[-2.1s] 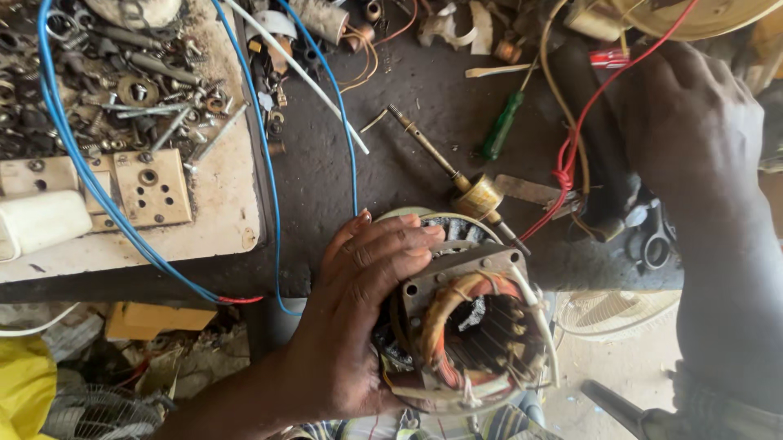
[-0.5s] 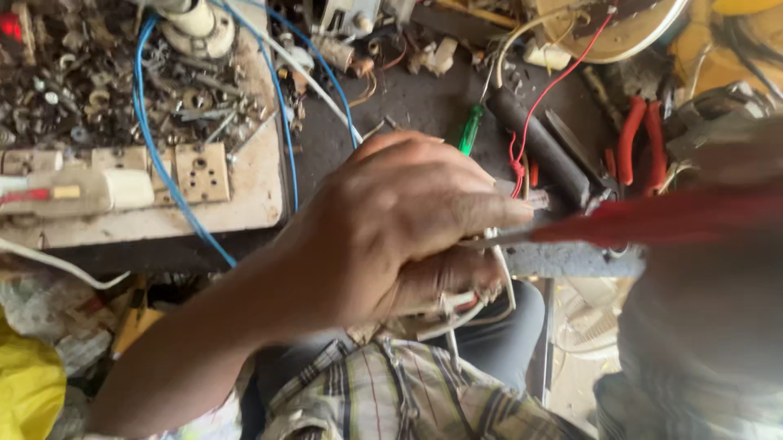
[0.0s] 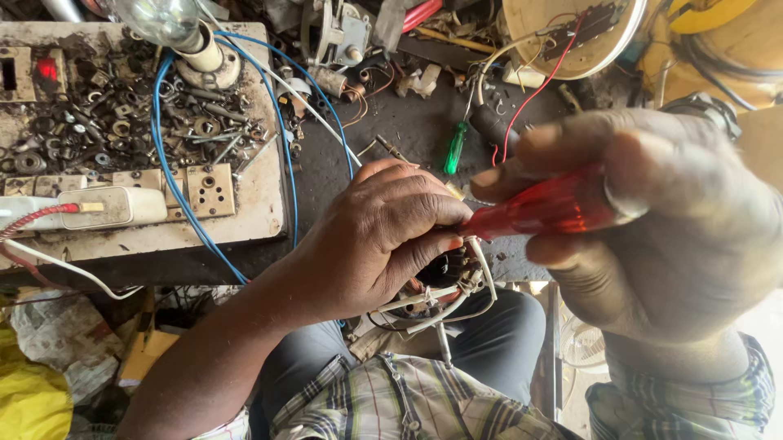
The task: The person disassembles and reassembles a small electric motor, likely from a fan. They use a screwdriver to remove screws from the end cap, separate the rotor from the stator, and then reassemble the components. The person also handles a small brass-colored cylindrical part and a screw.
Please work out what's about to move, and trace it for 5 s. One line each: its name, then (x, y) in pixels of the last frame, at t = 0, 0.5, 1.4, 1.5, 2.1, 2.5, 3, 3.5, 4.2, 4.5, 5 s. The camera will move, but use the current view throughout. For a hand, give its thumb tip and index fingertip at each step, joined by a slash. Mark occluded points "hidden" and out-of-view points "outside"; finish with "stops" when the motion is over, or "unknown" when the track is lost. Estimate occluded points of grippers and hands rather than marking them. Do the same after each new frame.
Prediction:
motor stator with copper windings and end cap: (443, 275) (439, 277) (440, 280) (440, 280) (440, 263) (426, 266) (429, 262) (425, 251) (428, 260) stops
red-handled screwdriver: (538, 210) (533, 215) (525, 221) (522, 222) hidden hidden hidden hidden (551, 351) (556, 340) (555, 316)
left hand: (459, 242)/(467, 216) (457, 250)/(472, 219) (457, 250)/(474, 223) (458, 250)/(475, 223) (437, 352)/(399, 198) (436, 323)/(394, 206) (433, 319)/(398, 209) (436, 304)/(402, 198) (427, 308)/(396, 209) (429, 316)/(401, 219) (430, 319)/(402, 224)
right hand: (550, 268)/(603, 140) (507, 261)/(584, 149) (526, 265)/(608, 180) (525, 270)/(606, 182) (672, 259)/(585, 293) (576, 257)/(505, 256) (530, 260)/(485, 233) (494, 268)/(461, 225) (588, 380)/(538, 330) (590, 362)/(539, 304) (539, 354)/(545, 289)

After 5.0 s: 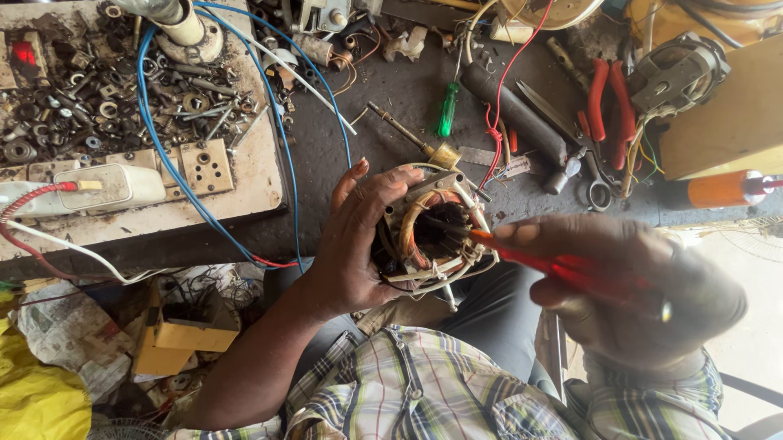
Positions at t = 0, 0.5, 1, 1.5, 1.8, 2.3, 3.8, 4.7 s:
motor stator with copper windings and end cap: (433, 229) (432, 230) (430, 228) (421, 223) (415, 222) (408, 224) (476, 258) (476, 258)
red-handled screwdriver: (557, 265) (526, 314) (548, 257) (718, 217) (678, 142) (576, 170) (689, 196) (689, 196)
brass-colored rotor with steel shaft: (444, 156) (444, 156) (444, 156) (444, 156) (444, 156) (444, 156) (628, 216) (619, 242)
left hand: (437, 281)/(401, 188) (435, 282)/(401, 184) (436, 279)/(397, 181) (431, 266)/(393, 172) (427, 264)/(394, 174) (407, 280)/(370, 166) (509, 263)/(580, 196) (449, 182)/(446, 163)
right hand: (544, 307)/(546, 242) (493, 317)/(569, 306) (538, 299)/(595, 240) (611, 271)/(664, 236) (687, 145)/(727, 152) (523, 173)/(556, 131) (577, 230)/(683, 183) (580, 256)/(697, 195)

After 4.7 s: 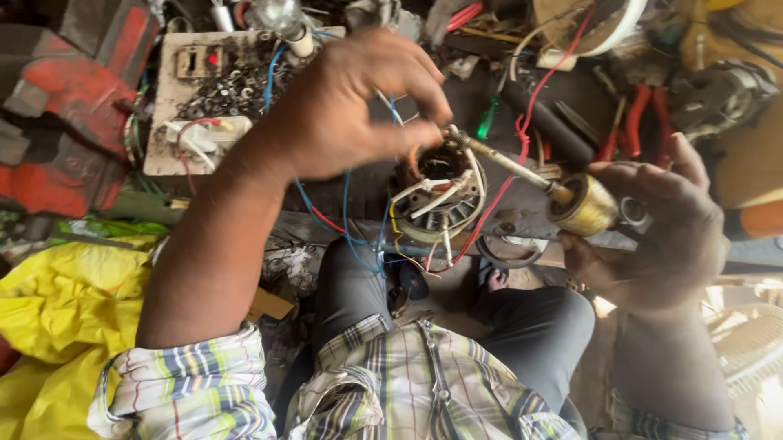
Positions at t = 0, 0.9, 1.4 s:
brass-colored rotor with steel shaft: (582, 204) (559, 212) (549, 226)
left hand: (437, 140)/(434, 125) (421, 160)/(426, 114) (495, 224)/(510, 198)
right hand: (564, 233)/(650, 168) (540, 240)/(613, 180) (528, 257)/(601, 192)

